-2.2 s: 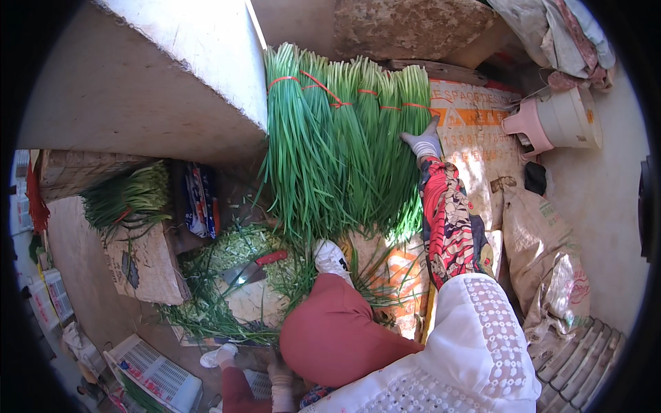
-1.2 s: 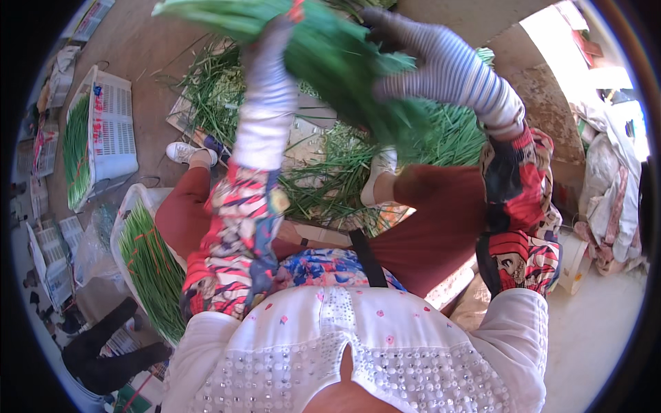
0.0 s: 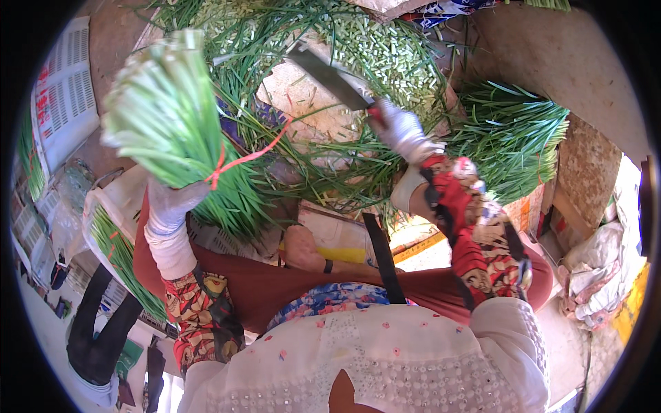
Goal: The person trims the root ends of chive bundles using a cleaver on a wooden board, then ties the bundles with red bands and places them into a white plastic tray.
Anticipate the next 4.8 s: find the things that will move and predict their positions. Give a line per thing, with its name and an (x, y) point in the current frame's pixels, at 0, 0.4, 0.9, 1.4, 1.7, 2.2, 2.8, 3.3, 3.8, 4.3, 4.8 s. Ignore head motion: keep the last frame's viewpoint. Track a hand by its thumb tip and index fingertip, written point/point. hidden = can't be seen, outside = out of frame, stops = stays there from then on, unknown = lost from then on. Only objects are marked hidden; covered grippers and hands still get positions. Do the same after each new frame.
chive bundle with red band: (194, 150) (259, 139) (274, 120) (254, 122) (260, 123) (260, 125) (253, 129) (256, 119) (250, 121) (248, 117) (246, 117)
cleaver with red handle: (333, 81) (362, 50) (385, 83) (384, 87) (350, 86) (340, 81) (337, 86) (325, 75) (329, 88) (314, 67) (319, 58)
left hand: (213, 181)/(197, 138) (267, 149)/(264, 112) (315, 121)/(282, 70) (325, 91)/(294, 60) (319, 87)/(299, 68) (315, 84)/(301, 69) (319, 80)/(305, 66) (316, 85)/(302, 67) (315, 89)/(302, 68) (312, 89)/(299, 70) (315, 90)/(296, 69)
right hand: (370, 120)/(375, 105) (383, 86)/(387, 73) (401, 116)/(408, 106) (398, 121)/(403, 113) (374, 117)/(376, 106) (362, 110)/(368, 106) (359, 112)/(366, 109) (340, 99)/(346, 99) (352, 115)/(355, 114) (334, 99)/(340, 95) (351, 79)/(355, 82)

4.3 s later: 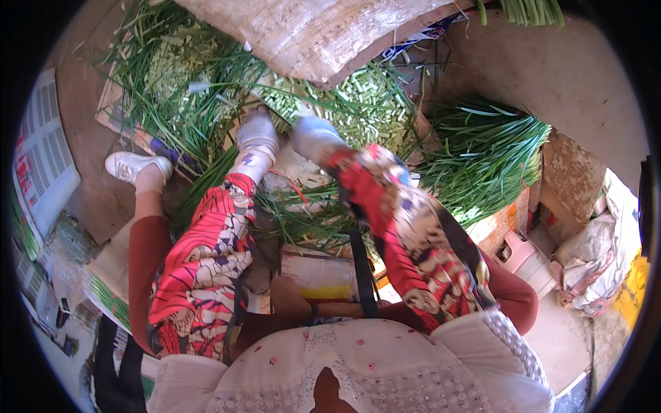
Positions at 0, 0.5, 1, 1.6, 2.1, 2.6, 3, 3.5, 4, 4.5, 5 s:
chive bundle with red band: (217, 173) (215, 175) (248, 187) (253, 358) outside (178, 382) (160, 371) (148, 354) (267, 369) (181, 345) (116, 292)
cleaver with red handle: (274, 112) (278, 99) (322, 131) outside stops
left hand: (275, 135)/(259, 116) (277, 136)/(256, 116) (269, 201)/(239, 148) (283, 359)/(223, 354) (295, 406)/outside (168, 405)/(147, 362) (150, 393)/(143, 350) (143, 377)/(121, 334) (176, 366)/(180, 320) (167, 368)/(162, 322) (91, 309)/(95, 271)
right hand: (298, 143)/(304, 137) (314, 117)/(318, 118) (339, 157)/(338, 128) outside outside/(213, 398) outside outside (336, 405)/(323, 389) outside/(213, 357) outside/(221, 412) (439, 317)/(449, 305)

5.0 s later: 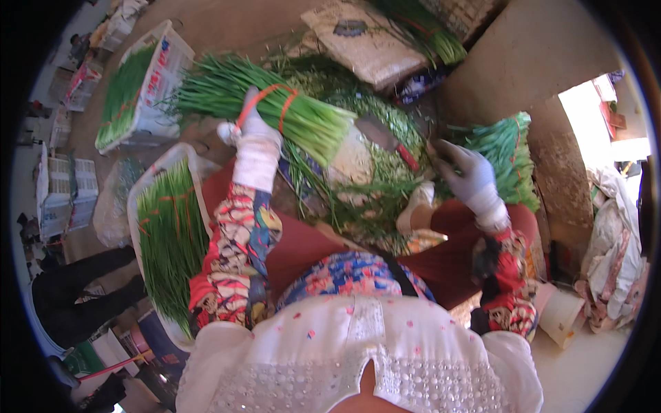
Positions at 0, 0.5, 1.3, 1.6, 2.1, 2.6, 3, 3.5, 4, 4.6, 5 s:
chive bundle with red band: (266, 101) (309, 46) (368, 120) (369, 110) (370, 111) (300, 157) (264, 191) (256, 193) (263, 197) (284, 190) (281, 129)
single yellowed chive stalk: hidden hidden (354, 101) (371, 94) (363, 111) (342, 140) (274, 167) (258, 114) (335, 157) (434, 223) hidden
left hand: (254, 87)/(265, 89) (325, 78)/(318, 71) (315, 117)/(297, 77) (314, 117)/(297, 73) (300, 115)/(297, 62) (255, 160)/(265, 114) (245, 196)/(237, 162) (247, 196)/(257, 181) (273, 206)/(280, 189) (252, 198)/(267, 180) (241, 186)/(227, 130)
right hand: (443, 163)/(443, 144) (509, 191)/(510, 183) (505, 133)/(501, 126) (510, 102)/(511, 85) (434, 117)/(434, 104) (383, 131)/(382, 117) (311, 158)/(309, 151) (277, 79)/(271, 73) outside (487, 194)/(477, 187) (425, 225)/(423, 216)

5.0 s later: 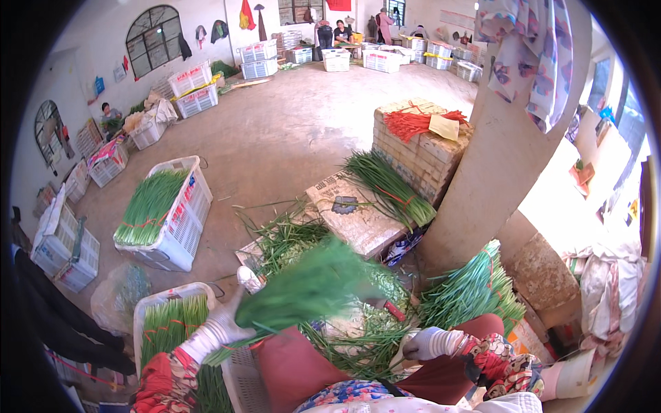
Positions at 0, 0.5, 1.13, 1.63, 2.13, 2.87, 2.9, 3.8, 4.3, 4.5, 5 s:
chive bundle with red band: (289, 294) (268, 210) (323, 255) (320, 255) (311, 254) (312, 259) (314, 259) (311, 262) (308, 259) (315, 263) (334, 275)
left hand: (255, 334)/(246, 288) (267, 269)/(262, 241) (322, 306)/(317, 290) (315, 308)/(311, 290) (316, 308)/(306, 290) (313, 310)/(302, 294) (314, 310)/(303, 295) (311, 315)/(303, 302) (314, 315)/(304, 299) (319, 318)/(308, 301) (333, 328)/(317, 300)
right hand: (409, 359)/(406, 353) (330, 290)/(337, 232) (359, 247)/(365, 232) (364, 231)/(384, 204) (347, 224)/(368, 188) (349, 220)/(348, 215) (351, 219)/(350, 215) (507, 179)/(494, 177) (419, 221)/(424, 215) (412, 216)/(421, 209) (343, 208)/(346, 198)

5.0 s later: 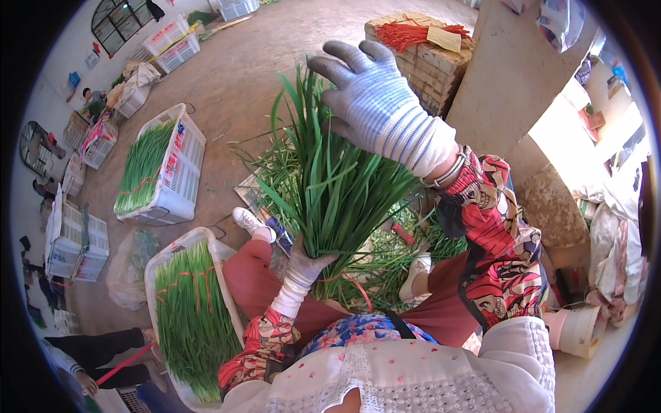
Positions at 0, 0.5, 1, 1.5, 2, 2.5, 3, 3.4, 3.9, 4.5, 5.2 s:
chive bundle with red band: (336, 196) (336, 186) (287, 183) (284, 185) (284, 194) (301, 195) (313, 238) (326, 217) (349, 220) (325, 200) (347, 174)
left hand: (339, 256)/(320, 226) (336, 256)/(318, 227) (292, 234)/(289, 217) (287, 236)/(293, 217) (292, 230)/(296, 216) (303, 236)/(304, 220) (293, 229)/(309, 226) (333, 214)/(341, 212) (301, 222)/(315, 217) (303, 203)/(331, 197) (333, 173)/(343, 171)
right hand: (333, 116)/(334, 103) (490, 65)/(463, 48) (449, 171)/(443, 149) (381, 128)/(378, 117) (354, 125)/(349, 110) (339, 106)/(337, 99) (385, 210)/(388, 190) (369, 250)/(366, 208) (365, 230)/(354, 220) (341, 217)/(338, 192) (380, 173)/(373, 165)

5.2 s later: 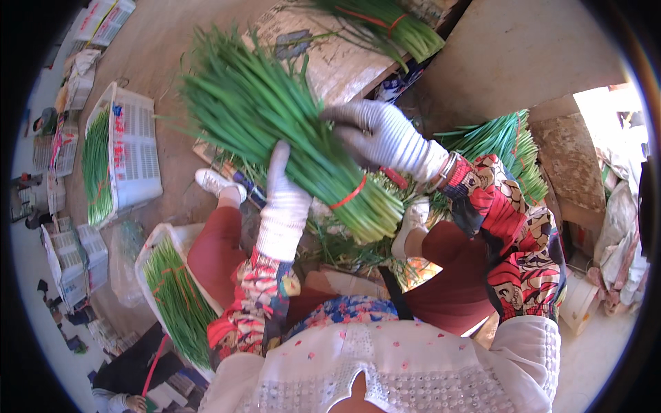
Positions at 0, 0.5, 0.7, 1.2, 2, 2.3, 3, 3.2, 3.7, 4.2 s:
chive bundle with red band: (294, 139) (255, 31) (279, 3) outside (342, 34) (363, 46) stops
chive bundle with red band: hidden hidden hidden hidden (539, 203) (539, 203) (534, 217) (561, 231) hidden (275, 201)
left hand: (275, 142)/(295, 127) (151, 70)/(172, 56) (165, 32)/(183, 24) (153, 21)/(171, 13) (286, 16)/(286, 27) (260, 51)/(255, 57) (334, 175)/(324, 162) (355, 174)/(342, 149) (527, 195)/(500, 98) (287, 208)/(277, 180)
right hand: (344, 138)/(333, 123) (465, 171)/(462, 162) (432, 132)/(429, 109) (259, 131)/(258, 118) (501, 141)/(521, 145) (514, 189)/(531, 202) (515, 217)/(520, 224) (529, 235)/(539, 239) (528, 258)/(585, 202) (309, 265)/(302, 238)

